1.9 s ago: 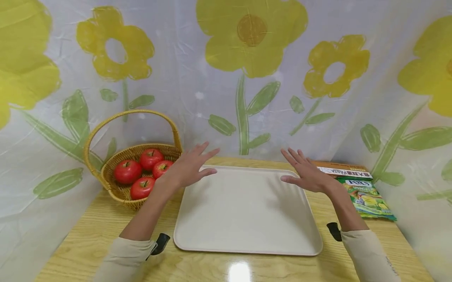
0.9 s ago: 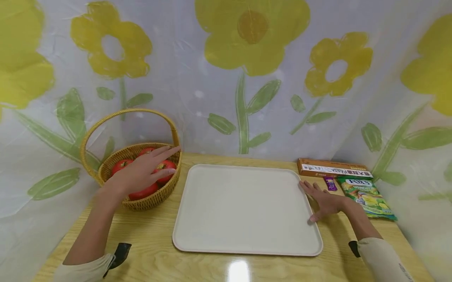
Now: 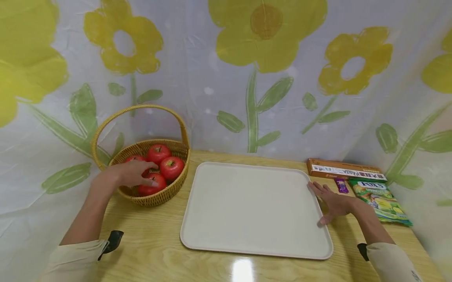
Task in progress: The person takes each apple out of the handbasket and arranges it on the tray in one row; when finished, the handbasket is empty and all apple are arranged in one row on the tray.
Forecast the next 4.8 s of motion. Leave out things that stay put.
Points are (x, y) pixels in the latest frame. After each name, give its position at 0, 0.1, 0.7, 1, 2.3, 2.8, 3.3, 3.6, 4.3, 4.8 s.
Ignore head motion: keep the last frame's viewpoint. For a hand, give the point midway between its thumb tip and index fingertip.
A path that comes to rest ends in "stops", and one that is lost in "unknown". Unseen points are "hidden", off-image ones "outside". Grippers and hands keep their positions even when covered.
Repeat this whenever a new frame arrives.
red apple: (151, 186) (151, 186) (153, 185) (153, 185) (150, 170) (172, 164) (200, 166) (214, 168) (246, 179) (274, 185)
left hand: (155, 176) (155, 178) (156, 182) (156, 182) (156, 164) (177, 160) (203, 166) (217, 168) (249, 179) (276, 186)

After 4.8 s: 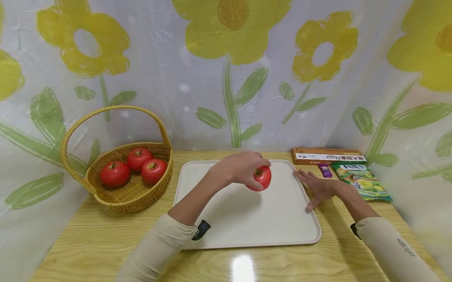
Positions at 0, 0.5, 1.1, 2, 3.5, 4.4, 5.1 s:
red apple: (258, 177) (282, 181) (292, 182) stops
left hand: (259, 178) (283, 180) (292, 180) (293, 175) (187, 153) (156, 169) (157, 171)

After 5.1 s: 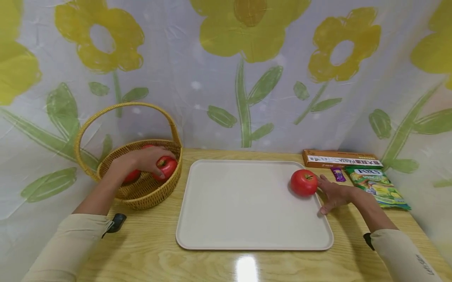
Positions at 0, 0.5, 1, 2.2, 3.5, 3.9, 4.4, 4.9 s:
red apple: (165, 168) (165, 167) (162, 168) (161, 165) (218, 165) (242, 168) (264, 177) (269, 183)
left hand: (166, 169) (167, 170) (166, 168) (165, 166) (217, 170) (241, 171) (263, 179) (268, 184)

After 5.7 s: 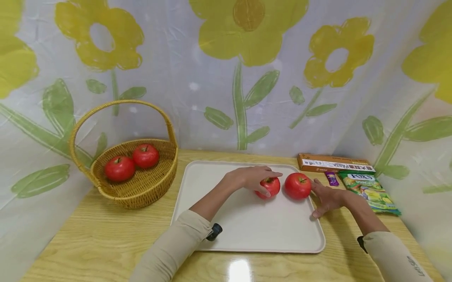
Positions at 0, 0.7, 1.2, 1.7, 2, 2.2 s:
left hand: (269, 185) (265, 179) (253, 166) (245, 152) (230, 140) (217, 135)

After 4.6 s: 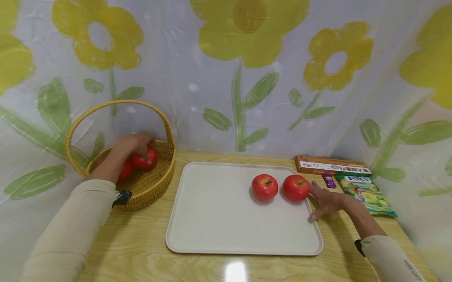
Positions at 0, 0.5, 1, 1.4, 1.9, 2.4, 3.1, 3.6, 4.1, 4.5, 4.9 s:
red apple: (144, 157) (144, 156) (140, 152) (137, 148) (149, 148) (170, 155) (213, 171) (226, 180) (233, 185) stops
left hand: (148, 155) (147, 153) (145, 146) (143, 146) (155, 151) (174, 156) (214, 172) (227, 180) (235, 185) (237, 186) (236, 182)

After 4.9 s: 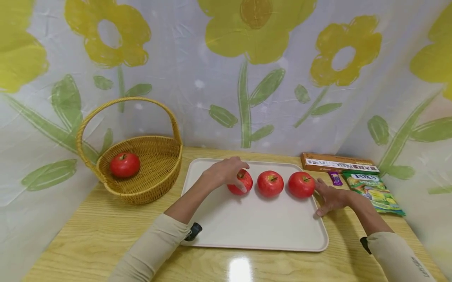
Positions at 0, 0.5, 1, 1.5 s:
left hand: (241, 179) (241, 169) (230, 154) (203, 136)

